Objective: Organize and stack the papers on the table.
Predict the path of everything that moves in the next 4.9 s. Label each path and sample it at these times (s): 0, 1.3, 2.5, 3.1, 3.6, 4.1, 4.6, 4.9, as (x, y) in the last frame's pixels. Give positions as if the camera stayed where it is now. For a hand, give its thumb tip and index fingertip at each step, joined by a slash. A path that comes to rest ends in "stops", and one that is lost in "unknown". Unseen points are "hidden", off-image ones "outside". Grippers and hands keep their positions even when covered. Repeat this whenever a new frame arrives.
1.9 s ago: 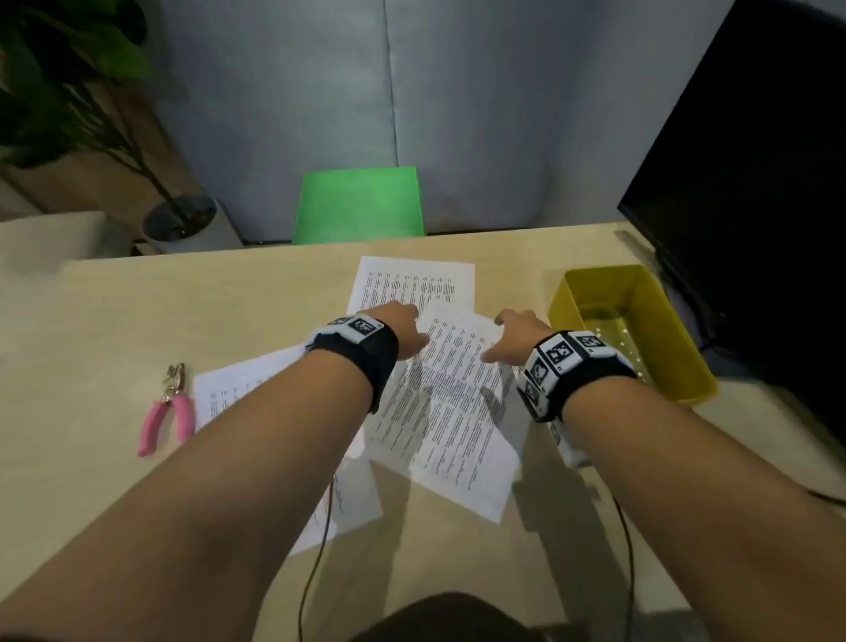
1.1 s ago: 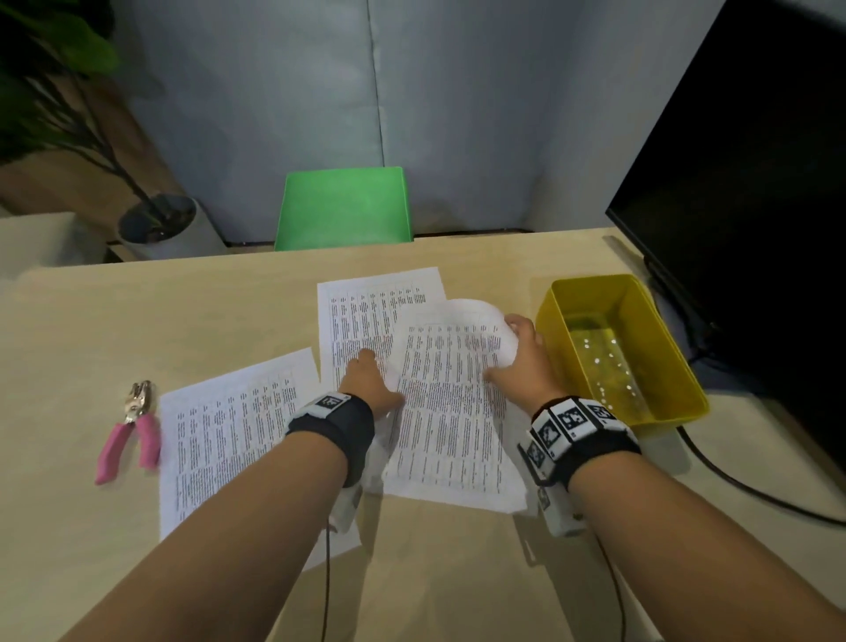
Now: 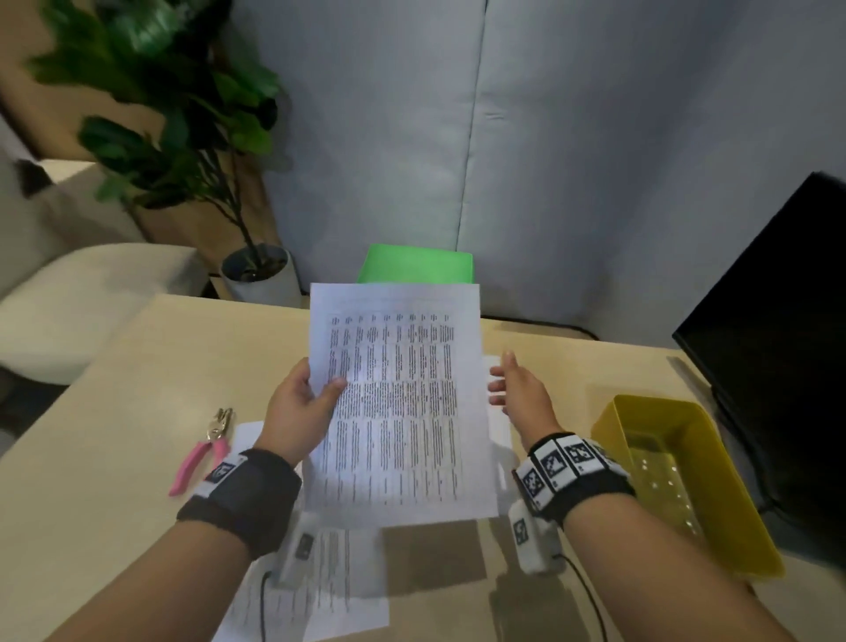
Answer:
printed paper sheet: (397, 401) (364, 397) (263, 248) hidden hidden hidden hidden hidden
printed paper sheet: (494, 424) (454, 337) (208, 395) (137, 377) (134, 361) (164, 346) (263, 345) (297, 335)
printed paper sheet: (324, 563) (324, 563) (324, 563) (324, 563) (317, 548) (341, 537) (455, 363) (483, 337)
left hand: (344, 379)/(342, 358) (312, 377)/(310, 366) (251, 352)/(235, 330) (182, 382)/(171, 355) (169, 378)/(163, 353) (201, 367)/(192, 336) (268, 352)/(260, 326) (274, 342)/(268, 334)
right hand: (502, 353)/(489, 373) (479, 374)/(490, 361) (374, 393)/(420, 354) (360, 377)/(362, 404) (342, 484)/(388, 449) (366, 473)/(380, 448) (475, 339)/(480, 340) (535, 301)/(542, 301)

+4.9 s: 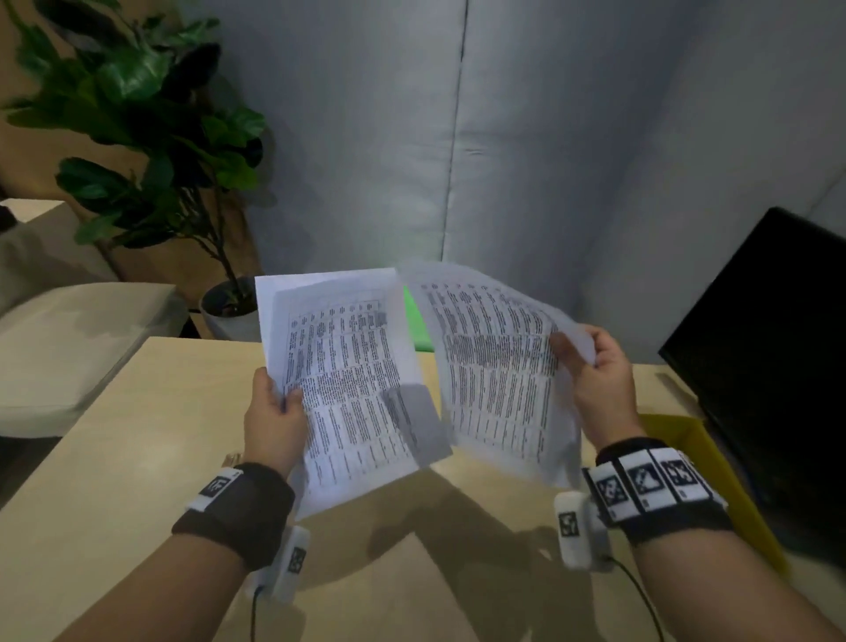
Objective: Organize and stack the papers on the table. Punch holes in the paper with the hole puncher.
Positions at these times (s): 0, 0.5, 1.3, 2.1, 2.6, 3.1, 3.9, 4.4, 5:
printed paper sheet: (500, 368) (523, 351) (456, 385) (443, 394) (449, 413) (452, 411) (304, 369) (273, 363) (319, 355)
pink-handled hole puncher: (231, 461) (231, 461) (231, 461) (231, 461) (231, 461) (231, 461) (154, 470) (106, 476) (141, 484)
left hand: (297, 385)/(292, 378) (312, 387)/(306, 383) (380, 358)/(404, 354) (391, 412)/(385, 395) (401, 436)/(398, 422) (396, 426)/(393, 419) (216, 397)/(233, 386) (168, 389)/(184, 377) (222, 373)/(239, 358)
right hand: (553, 334)/(559, 333) (604, 316)/(594, 303) (525, 370)/(534, 349) (507, 409)/(516, 407) (507, 444)/(518, 432) (509, 438)/(520, 420) (349, 492)/(344, 478) (213, 520)/(200, 508) (242, 521)/(233, 502)

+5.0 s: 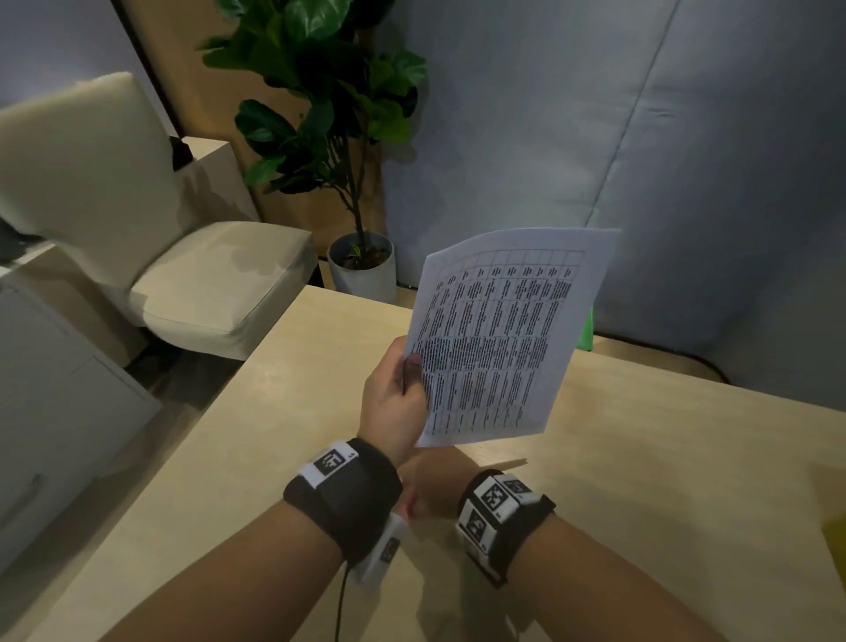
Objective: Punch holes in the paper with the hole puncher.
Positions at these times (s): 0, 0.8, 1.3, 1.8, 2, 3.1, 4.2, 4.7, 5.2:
printed paper sheet: (496, 342) (625, 355) (792, 510) (773, 513) (783, 522) (678, 499) (666, 523) (668, 529) (669, 529)
pink-handled hole puncher: (407, 503) (807, 434) outside outside outside outside outside outside outside
left hand: (418, 352)/(437, 339) (544, 354)/(566, 337) (764, 524)/(701, 458) (708, 483)/(686, 472) (738, 475)/(713, 461) (626, 419)/(642, 422) (613, 439)/(631, 432) (609, 444)/(632, 431) (616, 451)/(638, 431)
right hand: (405, 503)/(394, 479) (716, 441)/(740, 390) outside outside outside outside outside outside outside

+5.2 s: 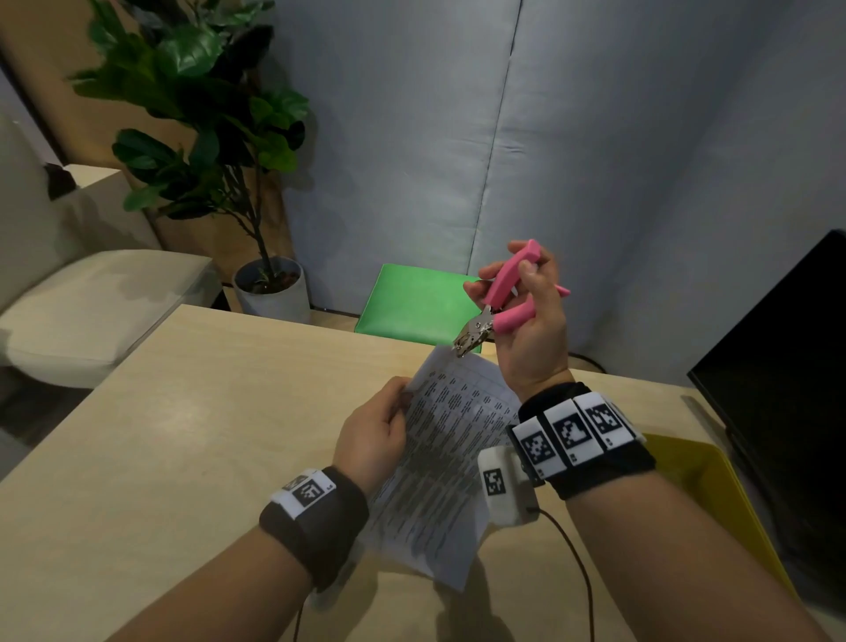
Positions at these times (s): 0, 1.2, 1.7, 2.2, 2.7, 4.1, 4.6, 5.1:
printed paper sheet: (439, 466) (434, 475) (434, 475) (438, 475) (437, 480) (430, 515) (432, 513) (438, 526)
pink-handled hole puncher: (501, 302) (506, 306) (499, 309) (494, 319) (493, 324) (477, 355) (481, 357) (502, 387)
left hand: (401, 410)/(419, 392) (389, 421)/(413, 393) (393, 414)/(415, 387) (403, 417)/(425, 393) (411, 423)/(431, 403) (415, 433)/(418, 434) (411, 438)/(417, 436) (402, 445)/(411, 446)
right hand: (520, 265)/(507, 249) (524, 269)/(511, 252) (509, 276)/(500, 257) (498, 276)/(490, 272) (490, 278)/(488, 285) (479, 329)/(478, 322) (489, 324)/(482, 316) (501, 362)/(499, 353)

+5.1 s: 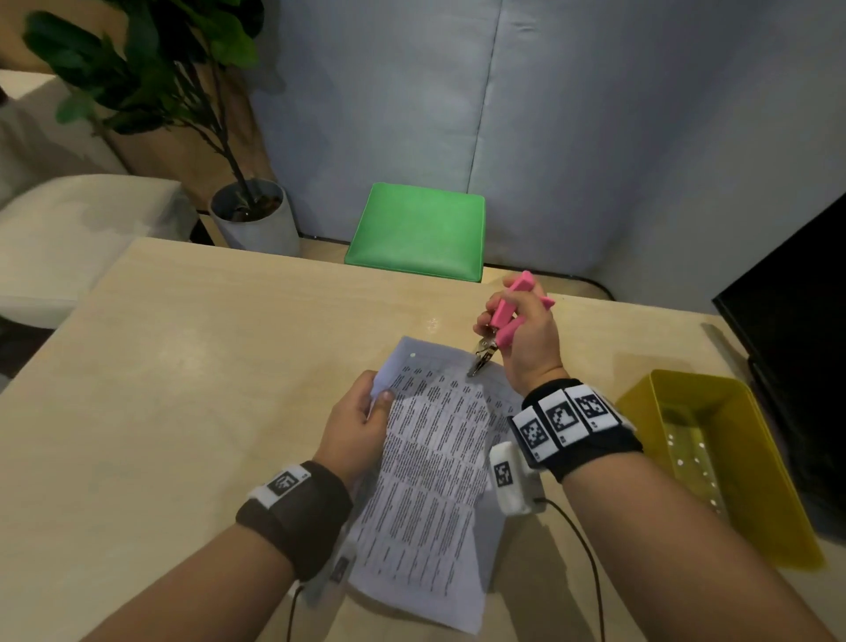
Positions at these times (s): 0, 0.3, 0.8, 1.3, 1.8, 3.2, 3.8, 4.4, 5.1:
printed paper sheet: (431, 477) (430, 473) (428, 473) (428, 475) (429, 488) (418, 473) (420, 475) (420, 453) (411, 356)
pink-handled hole puncher: (504, 324) (506, 328) (499, 327) (499, 331) (501, 345) (531, 350) (533, 352) (548, 331) (536, 331)
left hand: (389, 392)/(399, 393) (390, 392)/(397, 396) (389, 393)/(398, 385) (391, 394)/(399, 386) (393, 405)/(402, 393) (376, 397)/(383, 390) (377, 399)/(386, 390) (369, 379)/(372, 387) (336, 307)/(344, 303)
right hand: (502, 296)/(501, 284) (503, 303)/(503, 291) (495, 303)/(498, 295) (495, 314)/(500, 303) (495, 326)/(500, 315) (524, 333)/(529, 320) (525, 336)/(531, 328) (532, 306)/(544, 296) (497, 322)/(520, 292)

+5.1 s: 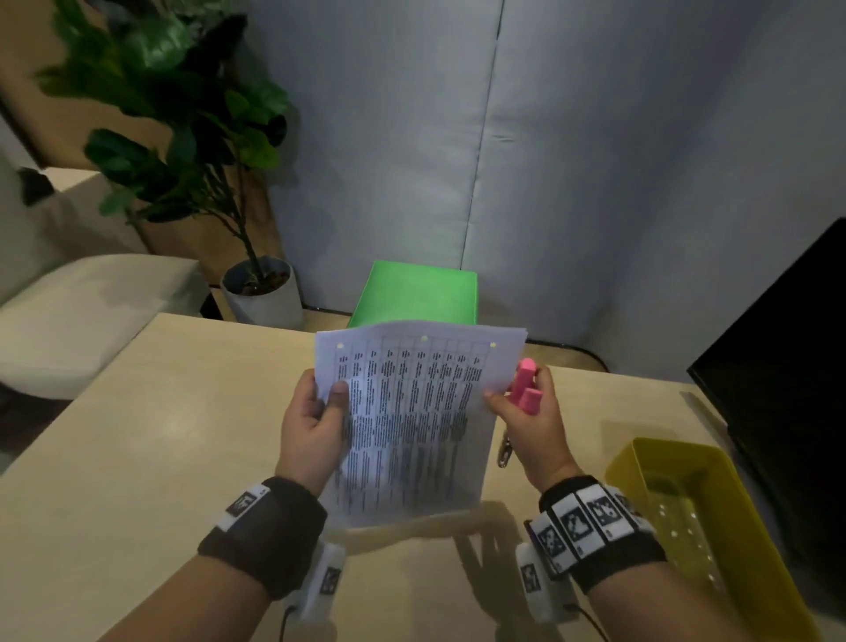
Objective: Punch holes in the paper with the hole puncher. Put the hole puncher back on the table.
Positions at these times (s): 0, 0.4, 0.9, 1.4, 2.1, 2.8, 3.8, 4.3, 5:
printed paper sheet: (407, 426) (431, 436) (409, 431) (327, 418) (260, 439) (264, 449) stops
pink-handled hole puncher: (520, 402) (533, 440) (515, 416) (414, 396) (322, 403) (294, 415) (179, 488) (148, 591) (148, 599)
left hand: (341, 382)/(349, 379) (373, 421)/(364, 415) (337, 420)/(343, 414) (259, 405)/(260, 391) (203, 420)/(200, 410) (241, 400)/(244, 402) (193, 446)/(190, 459) (161, 540)/(146, 559) (331, 496)/(326, 488)
right hand: (485, 394)/(504, 368) (495, 427)/(520, 402) (483, 403)/(500, 384) (393, 393)/(411, 375) (314, 414)/(339, 394) (304, 393)/(297, 405) (281, 415)/(294, 419) (350, 460)/(353, 462) (458, 502)/(460, 500)

